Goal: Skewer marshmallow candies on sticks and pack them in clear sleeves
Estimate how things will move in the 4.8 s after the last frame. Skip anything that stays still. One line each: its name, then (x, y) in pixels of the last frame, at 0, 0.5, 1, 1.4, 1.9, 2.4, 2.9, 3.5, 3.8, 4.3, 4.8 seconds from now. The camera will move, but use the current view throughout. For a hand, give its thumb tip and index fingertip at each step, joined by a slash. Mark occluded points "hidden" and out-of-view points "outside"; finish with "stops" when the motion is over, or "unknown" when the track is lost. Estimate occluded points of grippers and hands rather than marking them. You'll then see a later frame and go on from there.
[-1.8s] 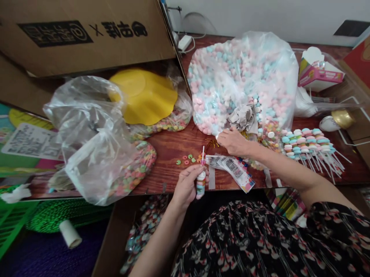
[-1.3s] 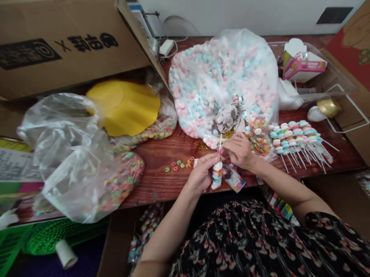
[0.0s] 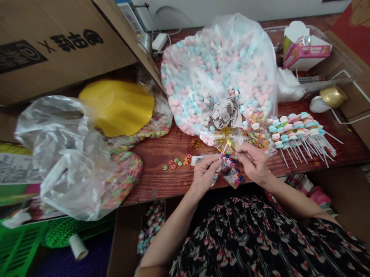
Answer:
wrapped marshmallow skewer: (217, 166) (217, 169) (218, 184) (214, 199) (221, 166) (222, 185) (180, 219) hidden hidden hidden hidden
clear printed sleeve: hidden hidden hidden hidden hidden hidden hidden (219, 162) (221, 163) (214, 159) (213, 158)
gold twist tie: (228, 144) (218, 159) (223, 168) (221, 168) (218, 168) (214, 168) hidden hidden hidden hidden hidden
left hand: (221, 162)/(224, 161) (219, 164)/(219, 170) (228, 176)/(225, 182) (231, 203)/(229, 202) (228, 194)/(227, 185) (214, 176)/(215, 157) (174, 222)/(180, 222) (231, 177)/(236, 172) (224, 175)/(231, 166) (221, 167)/(224, 163) (220, 162)/(221, 166)
right hand: (234, 156)/(231, 158) (226, 165)/(219, 160) (230, 176)/(231, 178) (234, 197)/(231, 196) (229, 170)/(230, 172) (221, 171)/(219, 175) (191, 210)/(192, 210) (265, 158)/(259, 158) (287, 152)/(282, 151) (292, 144)/(294, 146) (295, 150)/(292, 149)

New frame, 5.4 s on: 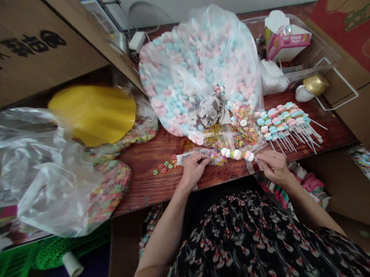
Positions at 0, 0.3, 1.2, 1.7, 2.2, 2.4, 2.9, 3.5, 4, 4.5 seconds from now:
pastel marshmallow skewer: (238, 155) (236, 156) (224, 158) (222, 166) (220, 163) (213, 157) (211, 159) (209, 160) (211, 162) (207, 162)
clear printed sleeve: (203, 157) (203, 157) (203, 158) (212, 168) (213, 165) (208, 160) (207, 161) (207, 162) (210, 163) (205, 165)
left hand: (209, 159)/(210, 161) (211, 159)/(211, 160) (216, 161)/(217, 157) (228, 177)/(223, 171) (229, 179)/(226, 155) (214, 170)/(212, 163) (213, 168)/(211, 164) (218, 168)/(214, 163) (216, 166)/(216, 153) (198, 174)/(204, 170)
right hand: (258, 161)/(253, 160) (256, 161)/(251, 159) (245, 159)/(239, 157) (238, 163)/(237, 163) (230, 164)/(231, 164) (226, 152)/(228, 154) (222, 155)/(224, 156) (216, 149)/(220, 152) (220, 151)/(220, 153) (229, 144)/(230, 149)

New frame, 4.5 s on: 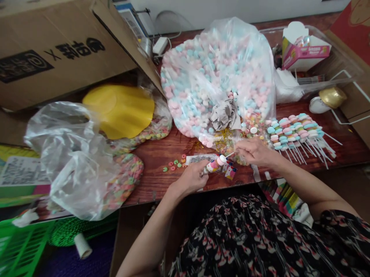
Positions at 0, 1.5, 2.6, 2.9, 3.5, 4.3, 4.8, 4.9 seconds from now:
pastel marshmallow skewer: (216, 165) (214, 171) (213, 178) (200, 190) (184, 187) (162, 200) (182, 185) (188, 184)
clear printed sleeve: (213, 167) (213, 173) (214, 181) (200, 193) (185, 189) (162, 203) (183, 189) (189, 188)
gold twist tie: hidden hidden hidden hidden hidden hidden (179, 163) (187, 163)
left hand: (205, 175)/(211, 172) (217, 164)/(217, 166) (209, 168)/(211, 167) (206, 173)/(206, 180) (192, 182)/(193, 189) (161, 184)/(166, 186) (179, 170)/(185, 172) (187, 168)/(192, 171)
right hand: (239, 150)/(239, 155) (221, 158)/(222, 161) (207, 162)/(203, 165) (212, 172)/(201, 174) (194, 176)/(197, 176) unknown

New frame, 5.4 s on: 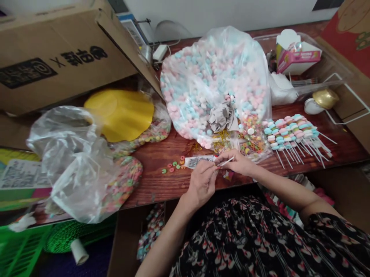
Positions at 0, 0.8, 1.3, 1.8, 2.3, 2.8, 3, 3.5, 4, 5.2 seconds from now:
pastel marshmallow skewer: (212, 172) (212, 181) (212, 175) (213, 191) (211, 204) (210, 171) (223, 162) (194, 172) hidden hidden
clear printed sleeve: (211, 174) (212, 184) (211, 176) (211, 193) (209, 204) (209, 171) (223, 165) (194, 174) hidden hidden
gold twist tie: (196, 164) (210, 166) (207, 167) (219, 176) hidden hidden hidden hidden hidden hidden
left hand: (217, 173)/(223, 171) (217, 168)/(215, 177) (215, 169)/(214, 181) (225, 183)/(224, 190) (228, 210)/(226, 213) (217, 183)/(213, 179) (231, 191)/(228, 189) (206, 180)/(206, 168) (170, 214)/(174, 207) (216, 166)/(219, 166)
right hand: (218, 168)/(217, 170) (221, 169)/(211, 168) (219, 171)/(220, 172) (226, 183)/(227, 184) (231, 205)/(230, 203) (224, 181)/(227, 182) (225, 158)/(226, 162) (197, 172)/(200, 177) (231, 169)/(230, 173) (295, 146)/(292, 145)

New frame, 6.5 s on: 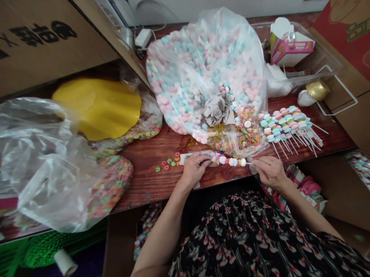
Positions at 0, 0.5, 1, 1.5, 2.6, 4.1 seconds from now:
pastel marshmallow skewer: (232, 162) (228, 158) (227, 160) (227, 163) (225, 167) (218, 153)
clear printed sleeve: (203, 158) (203, 158) (205, 159) (212, 164) (219, 169) (218, 154)
left hand: (210, 160)/(211, 161) (212, 163)/(215, 163) (215, 167)/(218, 159) (221, 170)/(226, 162) (219, 172)/(229, 151) (214, 154)/(218, 147)
right hand: (257, 167)/(250, 165) (254, 158)/(250, 160) (256, 159)/(248, 158) (253, 160)/(247, 157) (242, 166)/(240, 167) (222, 153)/(221, 156)

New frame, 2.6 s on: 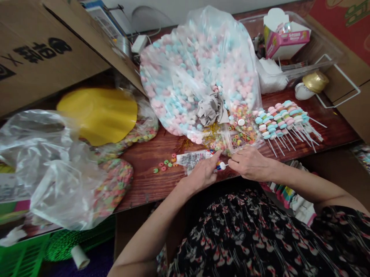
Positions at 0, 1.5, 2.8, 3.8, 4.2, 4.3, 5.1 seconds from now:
pastel marshmallow skewer: (219, 166) (208, 153) (208, 184) (184, 187) (175, 199) (175, 199) (181, 175)
clear printed sleeve: (213, 168) (208, 155) (207, 187) (184, 188) (175, 202) (174, 202) (182, 179)
left hand: (214, 172)/(223, 150) (204, 154)/(208, 147) (215, 172)/(215, 179) (192, 183)/(195, 189) (175, 184)/(181, 188) (174, 185)/(180, 189) (178, 163)/(183, 163)
right hand: (235, 165)/(233, 167) (211, 154)/(211, 157) (216, 166)/(217, 167) (193, 174)/(198, 176) (161, 139)/(166, 142) unknown

